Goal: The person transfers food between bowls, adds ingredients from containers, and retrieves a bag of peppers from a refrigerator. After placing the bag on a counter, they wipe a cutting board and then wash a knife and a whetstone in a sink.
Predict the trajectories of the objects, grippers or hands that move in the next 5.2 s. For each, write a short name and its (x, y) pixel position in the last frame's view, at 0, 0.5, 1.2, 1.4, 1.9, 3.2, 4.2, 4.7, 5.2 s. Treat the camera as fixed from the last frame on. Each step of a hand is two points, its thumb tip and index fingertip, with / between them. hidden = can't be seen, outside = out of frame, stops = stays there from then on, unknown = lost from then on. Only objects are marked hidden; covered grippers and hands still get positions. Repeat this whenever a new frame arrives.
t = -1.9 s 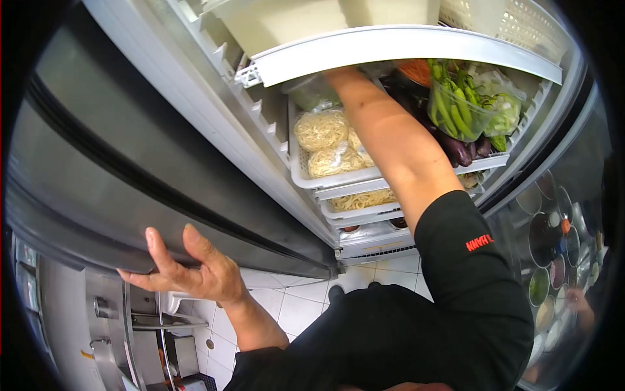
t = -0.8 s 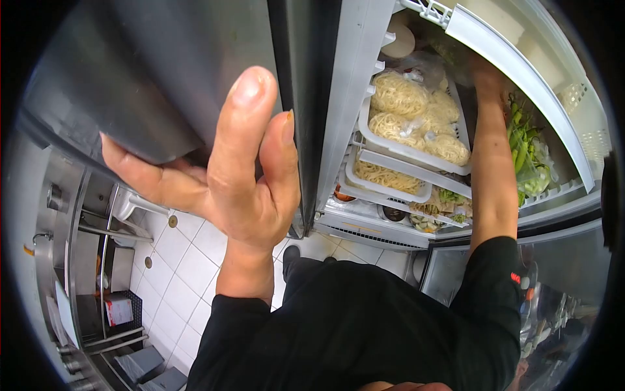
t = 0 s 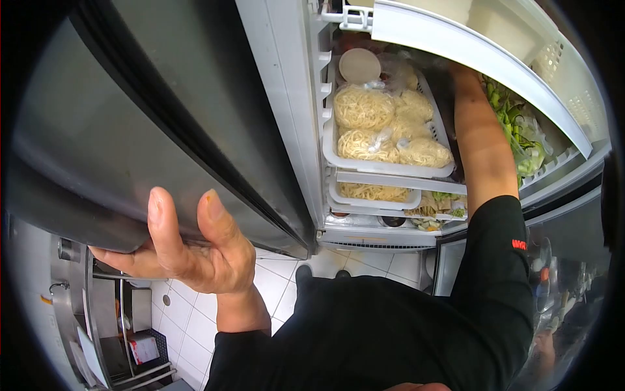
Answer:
tub of red chili peppers in a clear plastic bag: hidden hidden (359, 44) (359, 44) (359, 44) (372, 49) (470, 282) (472, 277) (457, 268)
flat translucent plastic food pack: (395, 73) (395, 73) (395, 73) (395, 73) (366, 70) hidden hidden hidden (395, 76)
left hand: (195, 198)/(156, 201) (198, 195)/(161, 198) (191, 207)/(157, 212) (192, 206)/(159, 212) (198, 203)/(164, 207) (200, 197)/(177, 192) (434, 50)/(419, 42) (424, 35)/(404, 20) (388, 88)/(373, 59)
right hand: (429, 29)/(442, 17) (376, 52)/(378, 29) (365, 33)/(369, 17) (359, 42)/(361, 28) (394, 87)/(391, 76) (399, 47)/(408, 31) (455, 309)/(467, 301) (461, 299)/(469, 294) (452, 286)/(460, 278)

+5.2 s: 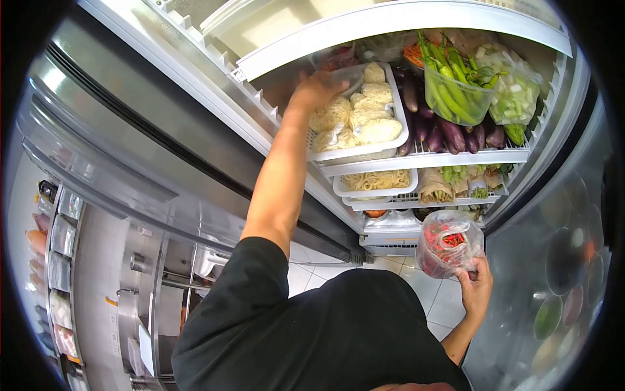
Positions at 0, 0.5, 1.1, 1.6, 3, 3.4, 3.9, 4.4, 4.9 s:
tub of red chili peppers in a clear plastic bag: (449, 244) (459, 253) (447, 261) (441, 261) (295, 288) (260, 278) (238, 271) (229, 279) (208, 320)
clear tub of long green peppers: (457, 86) (457, 86) (461, 86) (347, 64) hidden hidden hidden hidden hidden
stainless steel refrigerator door: (552, 274) (552, 274) (552, 274) (552, 274) (550, 309) (555, 307) (461, 357) (389, 236) hidden
flat translucent plastic food pack: (342, 78) (339, 80) (327, 88) hidden hidden hidden hidden hidden hidden
left hand: (345, 90)/(330, 71) (367, 85)/(356, 78) (459, 99)/(428, 64) (348, 65)/(310, 58) (284, 265)/(308, 268) (249, 267)/(265, 263) (228, 272)/(243, 262) (216, 283)/(226, 268) (205, 342)/(204, 322)
right hand: (458, 270)/(468, 261) (461, 279)/(473, 270) (453, 282)/(466, 274) (447, 281)/(459, 272) unknown

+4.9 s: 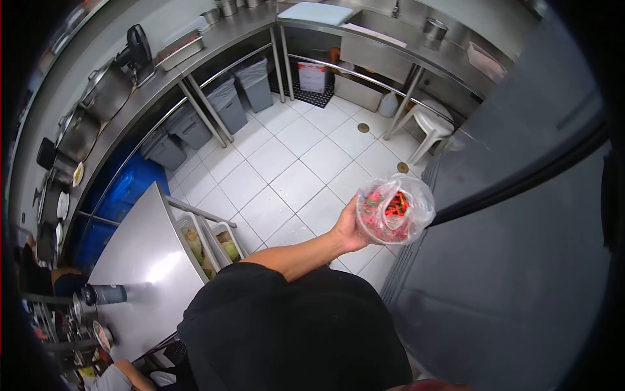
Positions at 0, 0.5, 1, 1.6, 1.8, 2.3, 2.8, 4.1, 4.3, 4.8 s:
tub of red chili peppers in a clear plastic bag: (394, 208) (327, 138) (269, 103) (260, 52) (247, 52) (243, 19) (242, 17) (244, 21) (243, 28) (243, 23)
left hand: (363, 188)/(390, 192) (295, 126)/(319, 124) (245, 104)/(261, 97) (244, 55)/(253, 50) (233, 54)/(241, 50) (225, 24)/(233, 25) (233, 20)/(233, 15) (236, 17)/(232, 17) (229, 21)/(228, 24) (232, 28)/(229, 27)
right hand: (400, 347)/(413, 342) (386, 256)/(391, 250) (368, 200)/(370, 198) (342, 99)/(344, 99) (302, 48)/(302, 47) (245, 17)/(254, 9) (251, 12)/(246, 6) (241, 13)/(240, 15) (239, 19)/(240, 21) (256, 13)/(249, 12)

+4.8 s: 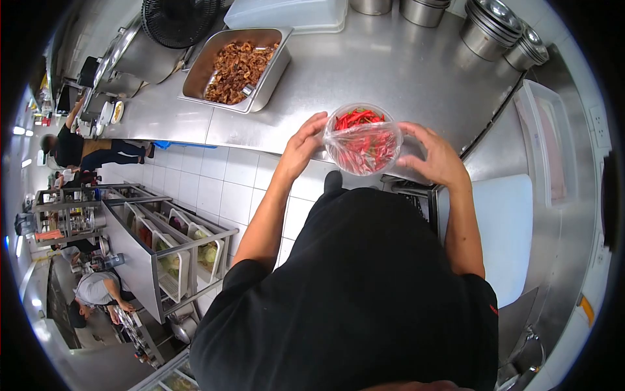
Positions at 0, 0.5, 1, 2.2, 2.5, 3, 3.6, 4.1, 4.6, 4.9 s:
tub of red chili peppers in a clear plastic bag: (362, 138) (368, 125) (386, 98) (386, 105) stops
chef's knife with yellow handle: hidden hidden hidden hidden hidden hidden hidden (510, 323) (485, 300) (495, 275)
left hand: (321, 140)/(328, 117) (354, 158)/(334, 128) (368, 130)/(363, 122) (365, 143)/(349, 111) (355, 239)/(347, 220) (322, 278)/(315, 270) (332, 270)/(329, 260) (304, 261)/(301, 253) (307, 241)/(306, 234) (304, 256)/(303, 248)
right hand: (402, 159)/(403, 124) (397, 154)/(408, 140) (410, 130)/(417, 121) (559, 299)/(560, 299) (583, 309)/(581, 315) unknown

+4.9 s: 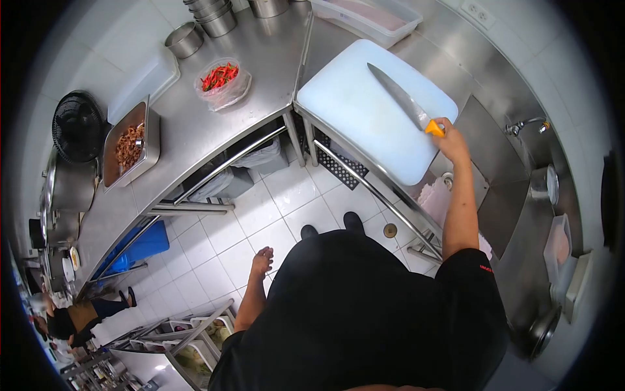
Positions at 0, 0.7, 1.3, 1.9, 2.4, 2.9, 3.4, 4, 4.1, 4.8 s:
chef's knife with yellow handle: (408, 105) (388, 116) (400, 72) (383, 79) (384, 79) (385, 79) (388, 79) (399, 81) (394, 89) (408, 96)
gray trash bin with plastic liner: (263, 158) (263, 158) (263, 158) (263, 158) (267, 152) (271, 165) (311, 178) stops
left hand: (272, 248)/(269, 247) (315, 247)/(310, 245) (316, 256)/(311, 255) (280, 189)/(267, 189) (276, 156)/(266, 144) (304, 186)/(294, 176) (329, 256)/(320, 252) (321, 254)/(313, 252) (323, 253)/(314, 251) (317, 256)/(310, 254)
right hand: (432, 134)/(436, 118) (417, 128)/(415, 111) (408, 94)/(407, 85) (403, 97)/(404, 84) (401, 96)/(404, 84) (403, 96)/(404, 83) (404, 97)/(404, 84) (410, 99)/(410, 86) (406, 109)/(405, 94) (421, 121)/(422, 106)

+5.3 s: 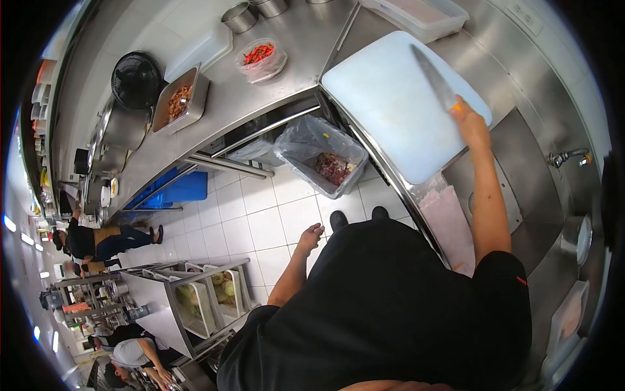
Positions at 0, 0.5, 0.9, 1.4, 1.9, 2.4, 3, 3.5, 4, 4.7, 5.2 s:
chef's knife with yellow handle: (439, 86) (407, 83) (374, 110) (376, 122) (380, 126) (408, 105) (397, 132) (385, 138) (397, 116) (385, 100) (377, 108)
right hand: (448, 110)/(453, 96) (423, 106)/(425, 91) (398, 124)/(398, 108) (401, 136)/(403, 118) (404, 142)/(404, 125) (429, 134)/(432, 117) (423, 161)/(425, 140) (418, 158)/(421, 139) (424, 139)/(426, 124) (414, 118)/(415, 102) (407, 118)/(406, 101)

